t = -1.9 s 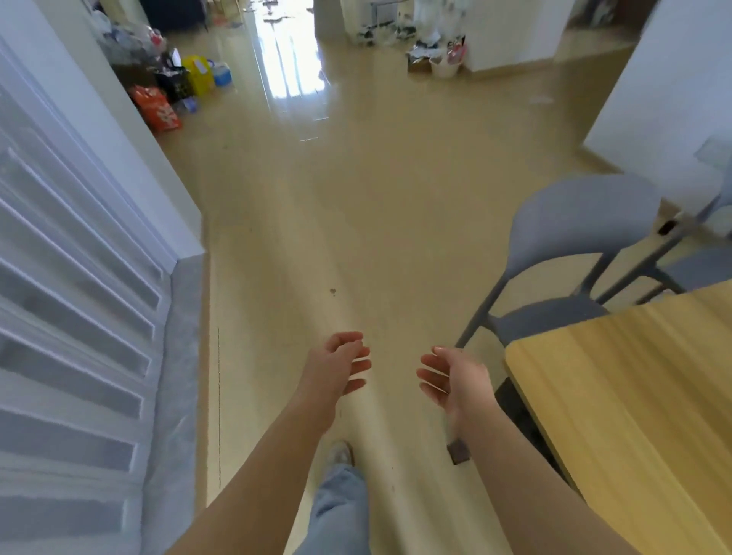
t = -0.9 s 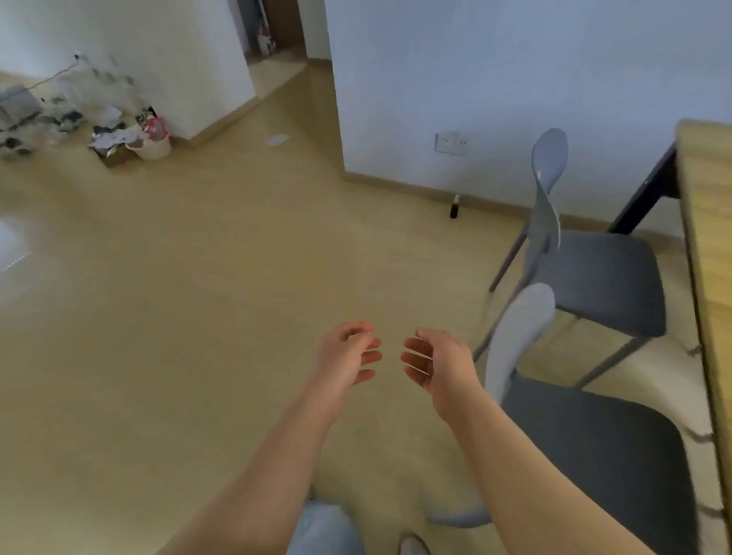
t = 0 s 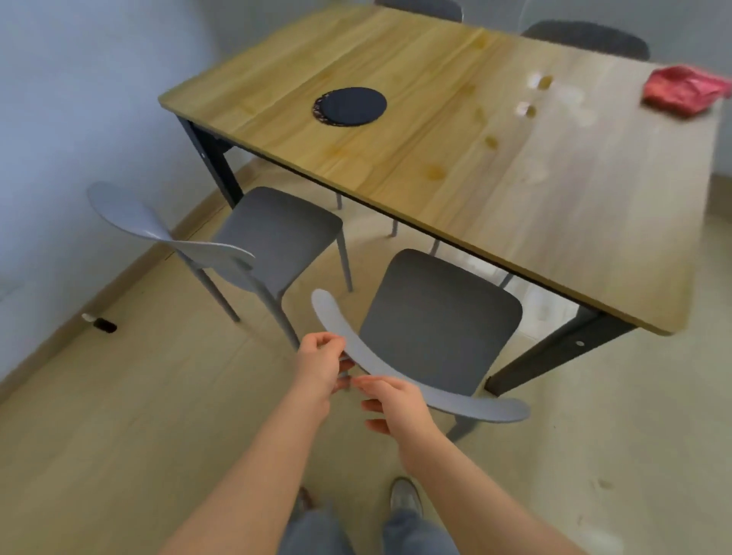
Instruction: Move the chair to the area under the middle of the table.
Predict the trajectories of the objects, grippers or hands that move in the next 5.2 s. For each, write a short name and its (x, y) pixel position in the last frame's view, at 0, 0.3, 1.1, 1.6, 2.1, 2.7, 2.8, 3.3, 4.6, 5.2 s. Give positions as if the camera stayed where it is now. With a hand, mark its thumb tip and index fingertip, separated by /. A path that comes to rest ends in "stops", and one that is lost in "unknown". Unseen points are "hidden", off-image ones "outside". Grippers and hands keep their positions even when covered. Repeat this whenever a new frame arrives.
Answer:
gray plastic chair: (429, 343) (414, 335) (423, 323) (444, 304) (450, 281) (453, 286) (454, 286) (458, 288) (459, 290) (461, 281)
left hand: (340, 339)/(341, 340) (349, 332)/(346, 331) (367, 320)/(369, 314) (392, 282)/(389, 274) (412, 247)/(405, 237) (417, 248)/(412, 240) (418, 248)/(415, 243) (431, 249)/(428, 238) (431, 245)/(426, 247) (389, 237)/(396, 236)
right hand: (361, 381)/(347, 380) (370, 375)/(356, 369) (436, 361)/(438, 357) (463, 321)/(472, 323) (478, 285)/(484, 286) (481, 287)/(491, 286) (480, 286)/(491, 287) (497, 288)/(503, 293) (496, 282)/(496, 286) (461, 287)/(459, 286)

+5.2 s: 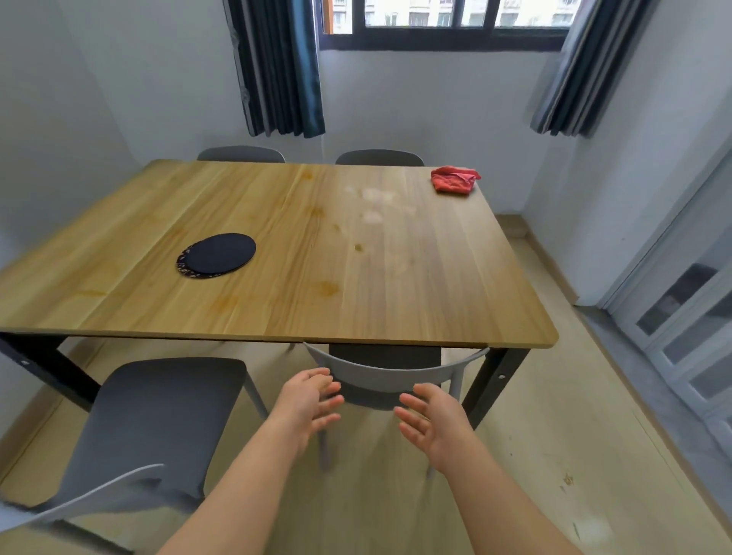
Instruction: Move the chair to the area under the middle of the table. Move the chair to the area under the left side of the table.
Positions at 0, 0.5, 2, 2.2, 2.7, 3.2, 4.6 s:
gray plastic chair: (143, 446) (143, 446) (136, 448) (145, 450) (161, 453) (167, 407) (167, 427)
left hand: (327, 377)/(330, 371) (192, 377)/(207, 369) outside outside outside outside outside
right hand: (413, 389)/(409, 388) (280, 393)/(273, 393) outside outside (16, 494)/(24, 504) (49, 397)/(56, 398) (37, 464)/(45, 453)

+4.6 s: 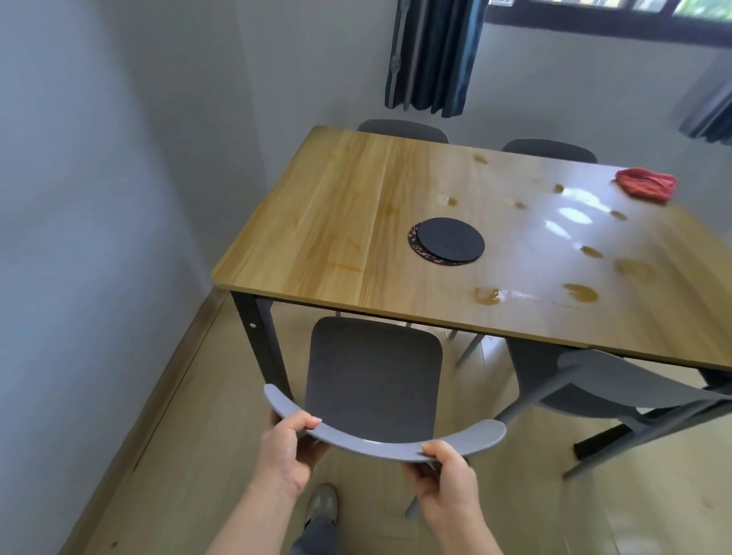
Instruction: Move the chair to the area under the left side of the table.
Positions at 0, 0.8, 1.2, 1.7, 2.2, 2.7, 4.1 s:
gray plastic chair: (375, 406) (375, 329) (381, 341) (386, 357) (384, 344) (393, 333) (403, 356)
left hand: (320, 422)/(308, 406) (331, 322)/(321, 308) (340, 336)/(330, 324) (331, 357)/(323, 345) (337, 335)/(323, 327) (352, 330)/(340, 315) (376, 308)/(378, 314)
right hand: (417, 449)/(426, 440) (407, 343)/(416, 339) (417, 357)/(425, 351) (426, 376)/(431, 369) (424, 355)/(430, 353) (439, 346)/(442, 345) (477, 323)/(471, 332)

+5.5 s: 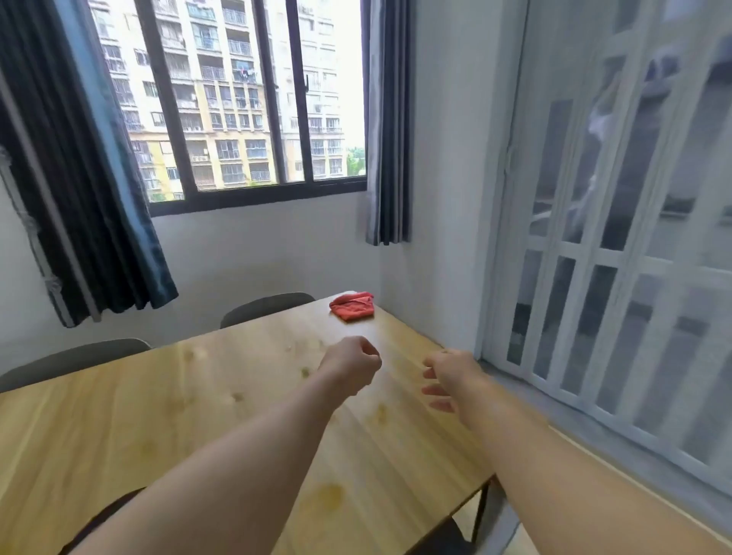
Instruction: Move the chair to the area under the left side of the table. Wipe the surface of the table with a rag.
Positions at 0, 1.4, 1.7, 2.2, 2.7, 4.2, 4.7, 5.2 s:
red rag: (352, 306) (352, 306) (352, 306) (356, 307) (345, 314) (349, 326) (352, 327) (333, 320)
left hand: (369, 361)/(381, 361) (445, 346)/(425, 347) (431, 342)/(408, 336) (364, 307)/(346, 304) (347, 306)/(332, 308) (355, 324)/(341, 339) (355, 324)/(342, 339) (356, 331)/(345, 343)
right hand: (424, 359)/(423, 358) (467, 321)/(465, 321) (439, 315)/(434, 319) (371, 289)/(361, 289) (345, 293)/(336, 294) (359, 320)/(342, 327) (364, 319)/(351, 327) (342, 312)/(327, 320)

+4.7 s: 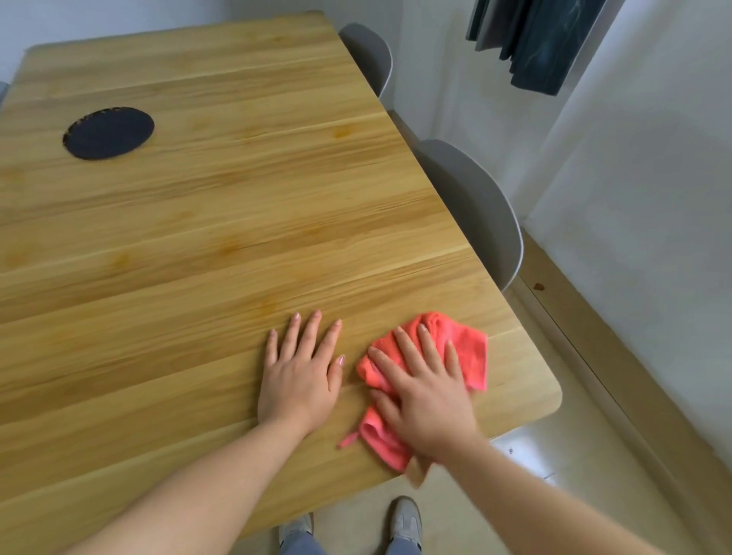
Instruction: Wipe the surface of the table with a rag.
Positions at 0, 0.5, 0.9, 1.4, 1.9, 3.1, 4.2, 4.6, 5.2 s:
red rag: (420, 378) (444, 330) (426, 358) (393, 404) (206, 474) (264, 439) outside outside (9, 483)
left hand: (342, 356)/(335, 331) (337, 360)/(329, 337) (332, 356)/(328, 334) (317, 375)/(324, 337) (119, 448)/(132, 427) (48, 466)/(72, 431) outside outside outside
right hand: (372, 391)/(375, 358) (401, 331)/(398, 302) (379, 371)/(378, 339) (346, 413)/(351, 376) (162, 482)/(188, 436) (240, 403)/(267, 361) outside/(40, 448) outside (39, 421)/(91, 384)

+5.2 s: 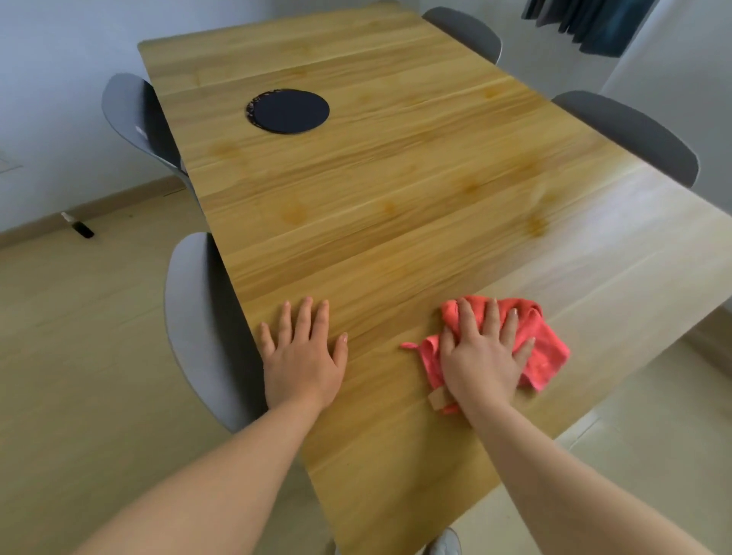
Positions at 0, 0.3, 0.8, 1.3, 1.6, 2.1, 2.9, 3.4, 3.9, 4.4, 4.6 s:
red rag: (492, 349) (449, 320) (445, 317) (491, 305) (426, 345) (511, 277) (541, 221) (553, 220) (567, 214) (536, 232) (466, 273)
left hand: (342, 328)/(322, 294) (338, 330)/(325, 298) (338, 328)/(326, 300) (337, 326)/(326, 294) (335, 331)/(323, 308) (444, 276)/(423, 261) (444, 253)/(422, 239) (449, 252)/(421, 245) (453, 248)/(424, 240) (452, 252)/(434, 227) (386, 257)/(376, 226)
right hand: (444, 321)/(458, 292) (407, 313)/(407, 279) (405, 323)/(397, 289) (444, 294)/(449, 263) (383, 356)/(376, 319) (482, 289)/(466, 263) (506, 219)/(509, 194) (515, 216)/(520, 190) (529, 204)/(532, 184) (498, 222)/(500, 199) (422, 263)/(428, 235)

